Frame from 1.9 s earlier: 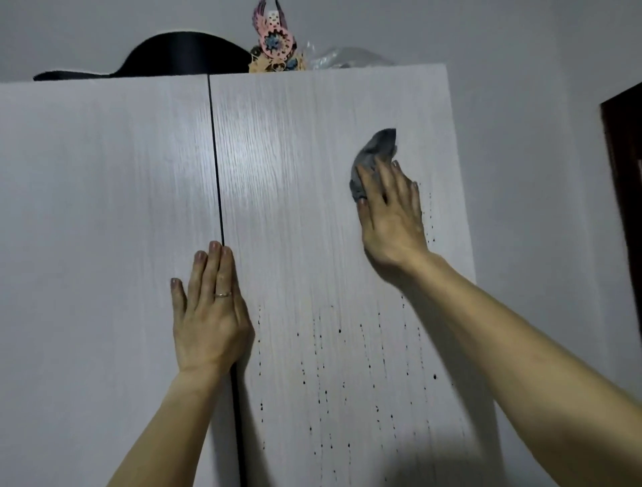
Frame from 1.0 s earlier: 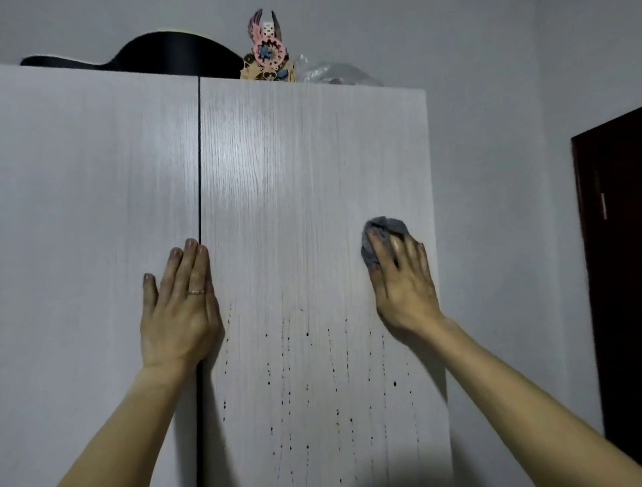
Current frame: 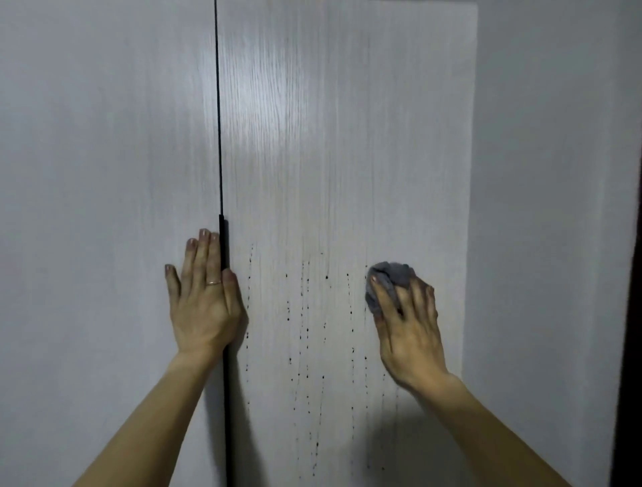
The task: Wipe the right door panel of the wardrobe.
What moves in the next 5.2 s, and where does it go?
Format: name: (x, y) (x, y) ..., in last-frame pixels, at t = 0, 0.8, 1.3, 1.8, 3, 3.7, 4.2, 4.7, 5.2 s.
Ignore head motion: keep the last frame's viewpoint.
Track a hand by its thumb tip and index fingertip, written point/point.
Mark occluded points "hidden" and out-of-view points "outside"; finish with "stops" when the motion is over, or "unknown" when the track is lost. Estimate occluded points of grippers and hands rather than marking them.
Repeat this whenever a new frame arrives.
gray cleaning cloth: (390, 285) (350, 205) (313, 208) (283, 217) (299, 349) (386, 257) (424, 268) (443, 253) (437, 291)
left hand: (222, 271)/(206, 235) (221, 275)/(207, 240) (222, 280)/(208, 243) (225, 316)/(212, 279) (222, 329)/(211, 292) (222, 335)/(210, 297) (223, 345)/(207, 309) stops
right hand: (379, 312)/(380, 272) (339, 234)/(340, 197) (303, 241)/(304, 204) (275, 251)/(272, 213) (296, 371)/(279, 339) (371, 280)/(377, 247) (406, 287)/(414, 253) (422, 273)/(436, 240) (415, 306)/(425, 272)

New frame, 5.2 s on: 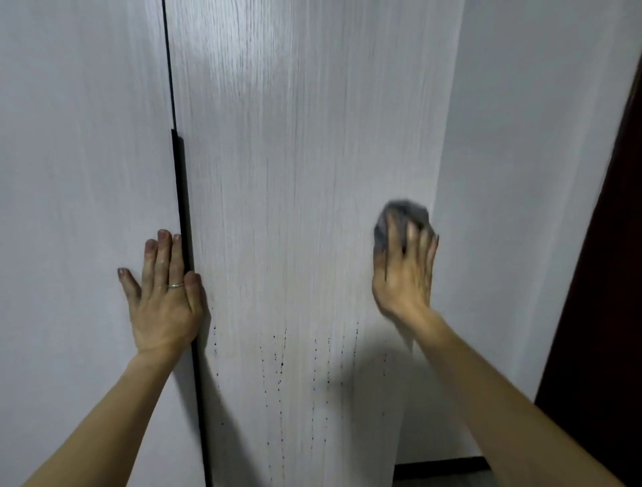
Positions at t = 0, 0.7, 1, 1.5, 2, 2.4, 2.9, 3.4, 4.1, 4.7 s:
gray cleaning cloth: (402, 225) (423, 180) (380, 230) (273, 286) (236, 329) (242, 284) (302, 237) (347, 223) (412, 281) (404, 281)
left hand: (184, 273)/(164, 237) (184, 273)/(165, 238) (184, 278)/(167, 244) (191, 334)/(177, 296) (175, 373)/(170, 326) (184, 371)/(171, 326) (188, 375)/(174, 326) (193, 372)/(176, 325) (201, 372)/(172, 331) (199, 372)/(169, 331)
right hand: (380, 240)/(392, 206) (395, 205)/(424, 174) (355, 246)/(370, 211) (274, 312)/(249, 280) (236, 354)/(208, 335) (226, 309)/(225, 276) (279, 262)/(298, 235) (325, 247)/(347, 220) (385, 295)/(409, 275) (378, 299)/(397, 276)

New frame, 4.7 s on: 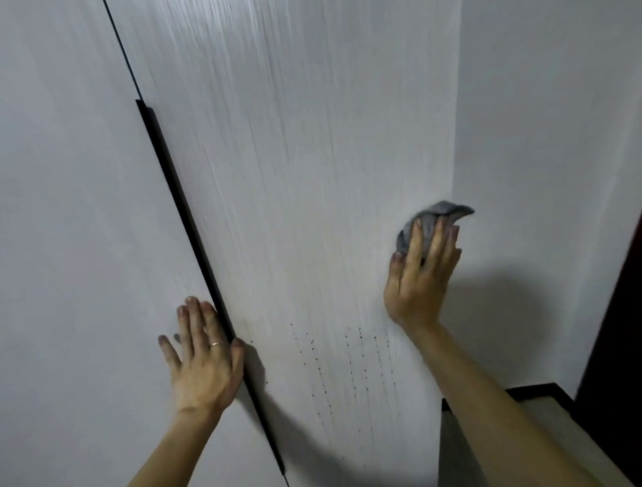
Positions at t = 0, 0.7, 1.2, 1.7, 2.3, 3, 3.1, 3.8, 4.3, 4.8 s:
gray cleaning cloth: (429, 227) (406, 326) (391, 329) (346, 315) (287, 335) (270, 394) (271, 387) (382, 321) (428, 301) (430, 304)
left hand: (233, 343)/(198, 309) (244, 362)/(220, 336) (243, 374)/(222, 355) (248, 396)/(229, 378) (248, 407)/(229, 392) (246, 402)/(232, 377) (248, 405)/(232, 380) (249, 405)/(231, 389) (250, 403)/(231, 390) (254, 411)/(235, 390)
right hand: (401, 250)/(420, 223) (385, 338)/(393, 311) (372, 340)/(382, 315) (324, 328)/(331, 302) (274, 350)/(272, 323) (270, 413)/(255, 389) (276, 403)/(260, 380) (368, 332)/(372, 306) (405, 313)/(422, 287) (405, 317)/(422, 289)

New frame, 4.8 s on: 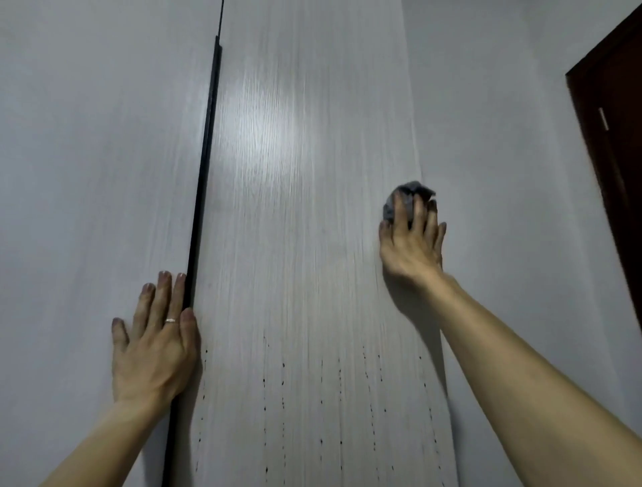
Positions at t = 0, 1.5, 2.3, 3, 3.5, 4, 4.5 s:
gray cleaning cloth: (409, 205) (219, 385) (251, 318) (302, 453) (342, 428) (382, 438) (418, 460)
left hand: (182, 312)/(172, 276) (173, 463)/(166, 408) (171, 465)/(166, 408) (167, 465)/(158, 412) (167, 465)/(159, 413) (164, 468)/(156, 417) (163, 468)/(153, 418)
right hand: (386, 223)/(400, 193) (214, 431)/(193, 391) (234, 356)/(239, 313) outside/(279, 437) (315, 465)/(318, 412) (352, 466)/(364, 414) (389, 486)/(402, 437)

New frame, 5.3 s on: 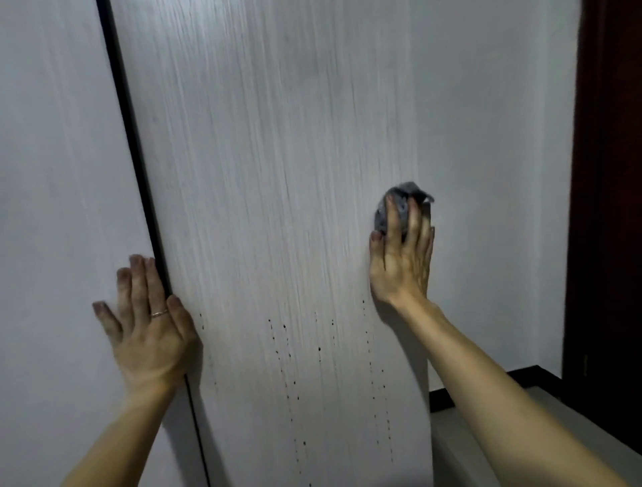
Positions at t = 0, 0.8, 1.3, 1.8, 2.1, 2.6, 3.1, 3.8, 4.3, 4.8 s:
gray cleaning cloth: (403, 208) (402, 292) (376, 317) (313, 323) (295, 338) (246, 362) (227, 370) (270, 325) (309, 326) (373, 308)
left hand: (167, 299)/(137, 264) (165, 303)/(136, 267) (178, 353)/(151, 320) (181, 353)/(156, 317) (179, 355)/(156, 319) (168, 397)/(149, 357) (166, 398)/(145, 361) (167, 400)/(147, 360) (215, 411)/(188, 377) (213, 412)/(188, 378)
right hand: (379, 230)/(394, 198) (373, 310)/(389, 276) (346, 335)/(352, 297) (289, 353)/(283, 314) (273, 368)/(266, 330) (230, 395)/(213, 356) (208, 409)/(192, 367) (248, 354)/(240, 318) (288, 353)/(277, 318) (346, 333)/(348, 298)

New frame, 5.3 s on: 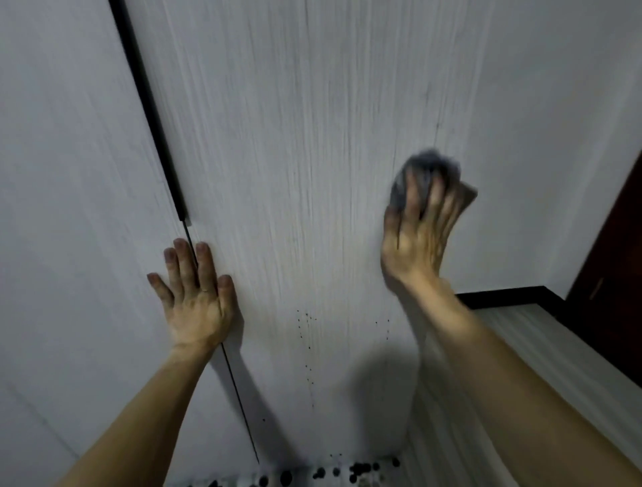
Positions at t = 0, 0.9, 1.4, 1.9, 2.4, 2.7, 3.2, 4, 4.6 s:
gray cleaning cloth: (429, 183) (429, 227) (356, 316) (303, 320) (256, 296) (250, 360) (286, 367) (352, 318) (391, 363)
left hand: (222, 278)/(195, 242) (226, 277)/(196, 240) (227, 303)/(198, 270) (223, 324)/(198, 298) (188, 347)/(167, 316) (185, 352)/(169, 321) (217, 360)/(203, 330) (243, 350)/(225, 326) (242, 347)/(223, 324)
right hand: (392, 204)/(413, 167) (392, 240)/(416, 205) (326, 330)/(333, 301) (275, 335)/(275, 307) (233, 317)/(228, 286) (243, 382)/(219, 356) (270, 384)/(261, 359) (327, 333)/(341, 306) (367, 364)/(394, 345)

